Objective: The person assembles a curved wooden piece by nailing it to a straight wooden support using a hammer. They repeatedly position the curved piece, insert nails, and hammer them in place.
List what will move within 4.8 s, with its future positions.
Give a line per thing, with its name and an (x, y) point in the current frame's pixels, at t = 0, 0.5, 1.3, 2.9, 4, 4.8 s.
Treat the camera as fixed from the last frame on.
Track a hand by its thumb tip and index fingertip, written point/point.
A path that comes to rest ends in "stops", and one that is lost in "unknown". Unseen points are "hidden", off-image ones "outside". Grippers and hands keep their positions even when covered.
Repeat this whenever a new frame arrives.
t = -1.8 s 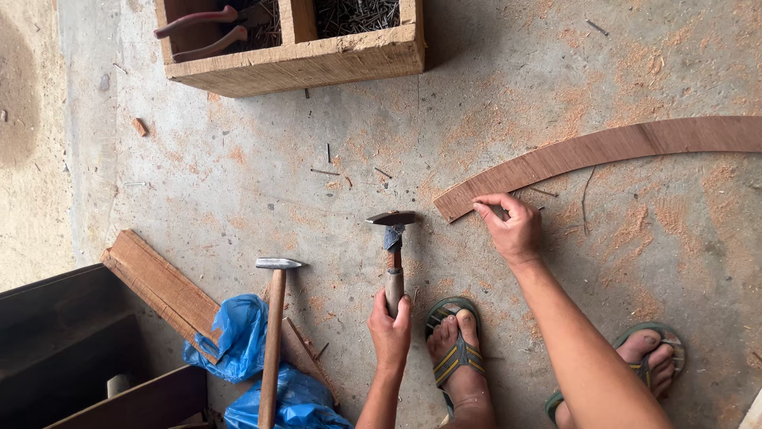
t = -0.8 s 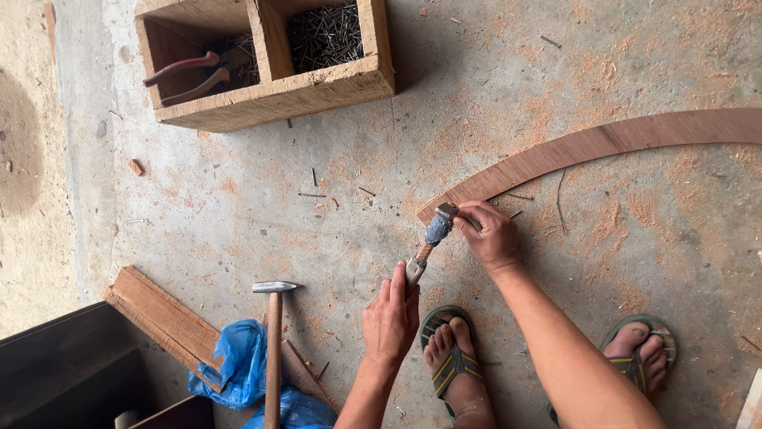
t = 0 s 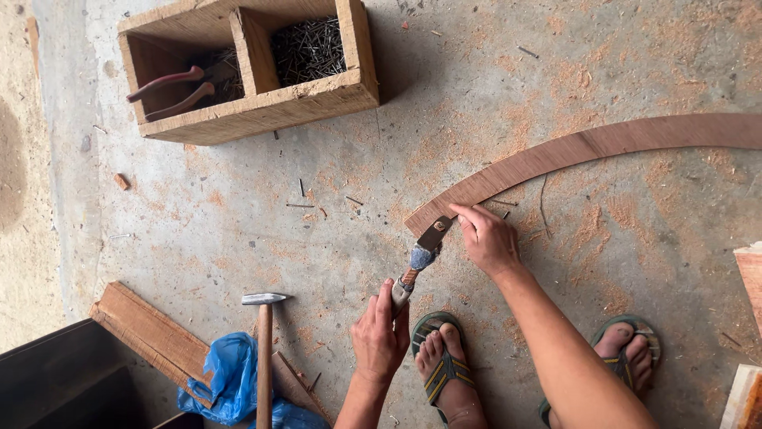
hammer with dark head and blue-wrapped neck: (410, 278) (412, 259) (406, 260) (331, 301) stops
short rectangular wooden block: (752, 284) (752, 284) (752, 284) (747, 281) outside (511, 344)
left hand: (406, 300)/(386, 275) (402, 295)/(386, 270) (399, 296)/(383, 271) (366, 321)/(351, 310) outside (454, 322)/(459, 316)
right hand: (464, 215)/(454, 205) (468, 220)/(456, 210) (459, 218)/(450, 207) (698, 253)/(723, 243) (591, 403)/(569, 380) (615, 313)/(624, 298)

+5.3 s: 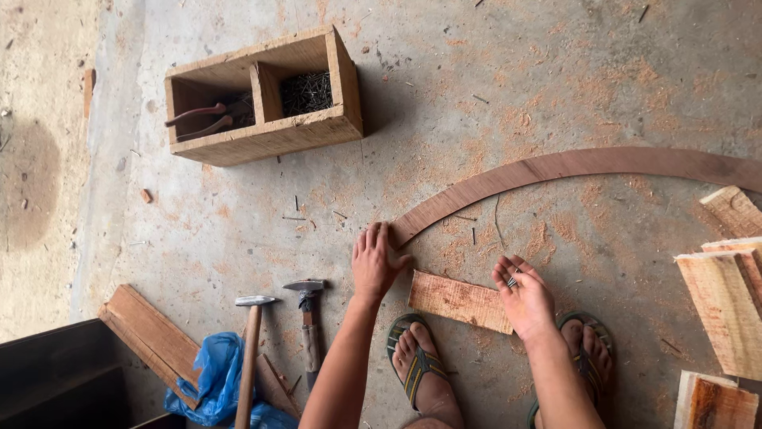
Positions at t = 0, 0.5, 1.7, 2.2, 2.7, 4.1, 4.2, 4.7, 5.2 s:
hammer with dark head and blue-wrapped neck: (311, 334) (311, 334) (311, 334) (311, 334) (297, 328) (479, 217) (481, 218) (462, 211) (469, 212)
curved plywood strip: (583, 161) (527, 139) (374, 152) stops
small bunch of nails: (513, 280) (496, 286) (560, 175) (555, 176) (554, 175) hidden hidden hidden hidden
left hand: (408, 256)/(379, 225) (325, 254)/(302, 239) (390, 222)/(388, 205) unknown
right hand: (514, 274)/(511, 261) (497, 273)/(493, 266) (558, 175)/(562, 171) (554, 177)/(556, 175) (549, 175)/(553, 172) (545, 179)/(546, 173) (546, 180)/(546, 173) (531, 187)/(548, 155) (526, 184)/(532, 158)

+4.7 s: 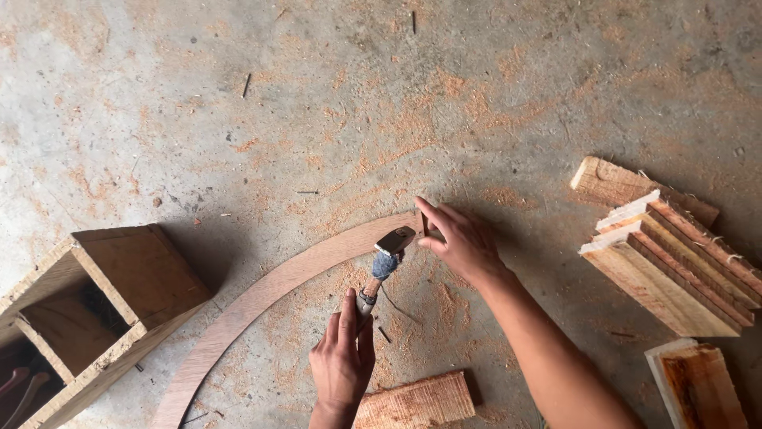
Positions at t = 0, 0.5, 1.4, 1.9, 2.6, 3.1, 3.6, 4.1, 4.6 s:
hammer with dark head and blue-wrapped neck: (373, 287) (381, 282) (348, 310) (335, 333) (331, 341) (329, 344) (331, 343) (335, 344) (362, 313)
small bunch of nails: hidden hidden hidden (436, 237) (433, 233) (424, 249) stops
left hand: (368, 318)/(349, 289) (372, 316)/(356, 287) (352, 336)/(329, 312) (345, 365)/(322, 345) (344, 375)/(322, 357) (346, 375)/(324, 355) (347, 376)/(326, 355) (351, 377)/(329, 358) (363, 343)/(342, 318)
right hand: (423, 244)/(420, 202) (417, 241)/(407, 211) (429, 238)/(420, 212) (434, 236)/(429, 226) (412, 235)/(414, 225) (401, 243)/(404, 239) stops

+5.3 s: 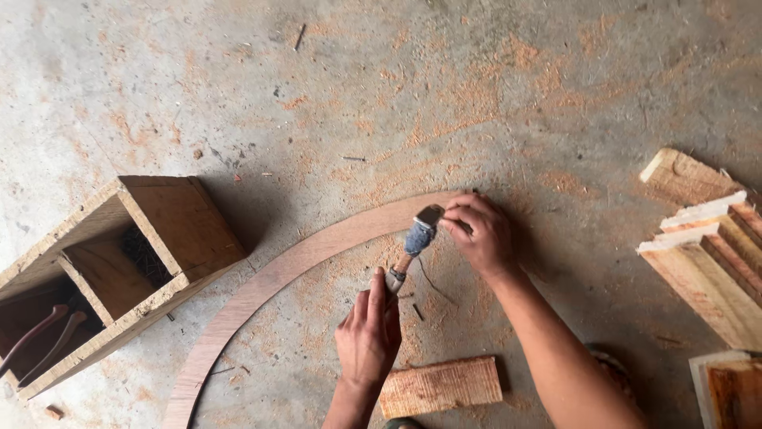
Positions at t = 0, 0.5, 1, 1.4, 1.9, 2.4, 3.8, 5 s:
hammer with dark head and blue-wrapped neck: (404, 263) (393, 273) (375, 268) (386, 283) (332, 366) (305, 324) stops
curved plywood strip: (267, 281) (267, 281) (267, 281) (267, 281) (253, 315) (222, 341) (406, 169) (477, 264)
short rectangular wooden block: (441, 387) (441, 387) (441, 387) (441, 387) (441, 387) (418, 408) (378, 405) outside
left hand: (391, 300)/(374, 270) (382, 306)/(367, 276) (375, 296)/(356, 270) (387, 313)/(371, 286) (341, 407)/(317, 390) (248, 413)/(222, 408) (319, 378)/(303, 354) outside
right hand: (441, 227)/(448, 217) (445, 230)/(442, 203) (443, 229)/(440, 203) (440, 236)/(437, 212) (454, 235)/(459, 210) (400, 397)/(386, 357) (390, 366)/(383, 344) (298, 420)/(291, 370)

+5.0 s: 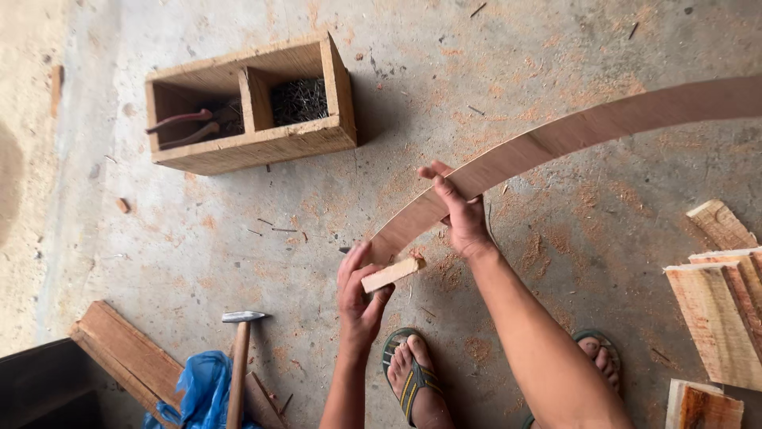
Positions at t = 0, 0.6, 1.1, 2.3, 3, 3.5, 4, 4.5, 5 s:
curved plywood strip: (619, 118) (675, 218) (643, 229) (647, 225) (692, 249) (650, 229) (643, 213) (661, 186) (703, 162)
short rectangular wooden block: (392, 275) (415, 306) (415, 285) (419, 277) (435, 299) (437, 277) (432, 276) (434, 273) (401, 290)
left hand: (390, 285)/(380, 269) (407, 312)/(399, 295) (404, 287)/(399, 273) (411, 275)/(405, 263) (410, 299)/(406, 283) (415, 283)/(411, 264) (413, 279)/(405, 260) (402, 278)/(392, 268) (450, 271)/(442, 261)
right hand: (438, 185)/(432, 170) (503, 210)/(504, 200) (499, 209)/(500, 203) (510, 214)/(512, 206) (528, 229)/(523, 219) (456, 266)/(461, 274) (456, 226)/(453, 208) (433, 223)/(430, 207) (393, 234)/(387, 224)

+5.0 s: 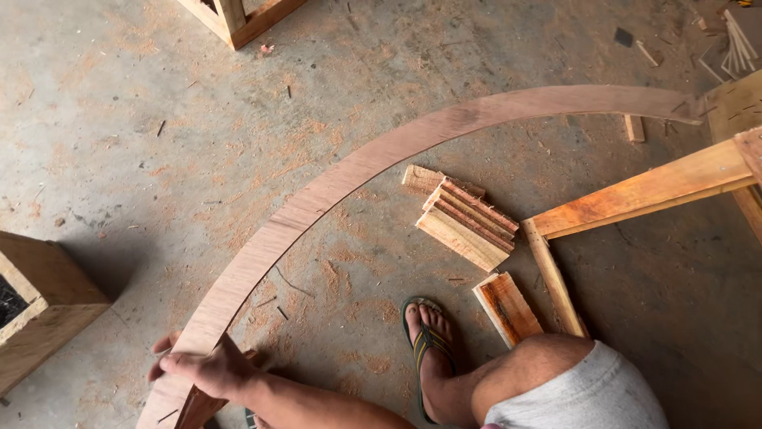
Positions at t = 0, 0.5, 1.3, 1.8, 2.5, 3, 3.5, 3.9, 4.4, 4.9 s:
curved plywood strip: (371, 158) (365, 187) (387, 195) (351, 206) (348, 200) (344, 197) (316, 216) (311, 214) (306, 210) (293, 218)
short rectangular wooden block: (202, 408) (260, 352) (265, 358) (239, 357) (229, 357) (228, 357) (220, 361) stops
left hand: (249, 352)/(233, 351) (235, 377)/(214, 376) (243, 373)/(229, 365) (225, 371)/(207, 365) (215, 381)/(203, 379) (211, 381)/(202, 373) (205, 381)/(196, 379) stops
right hand: (166, 363)/(159, 358) (236, 306)/(231, 296) (242, 312)/(239, 302) (224, 306)/(221, 293) (221, 305)/(219, 294) (211, 306)/(210, 295) (214, 304)/(211, 292) (213, 303)/(210, 290) (211, 301)/(209, 289) (203, 305)/(201, 291)

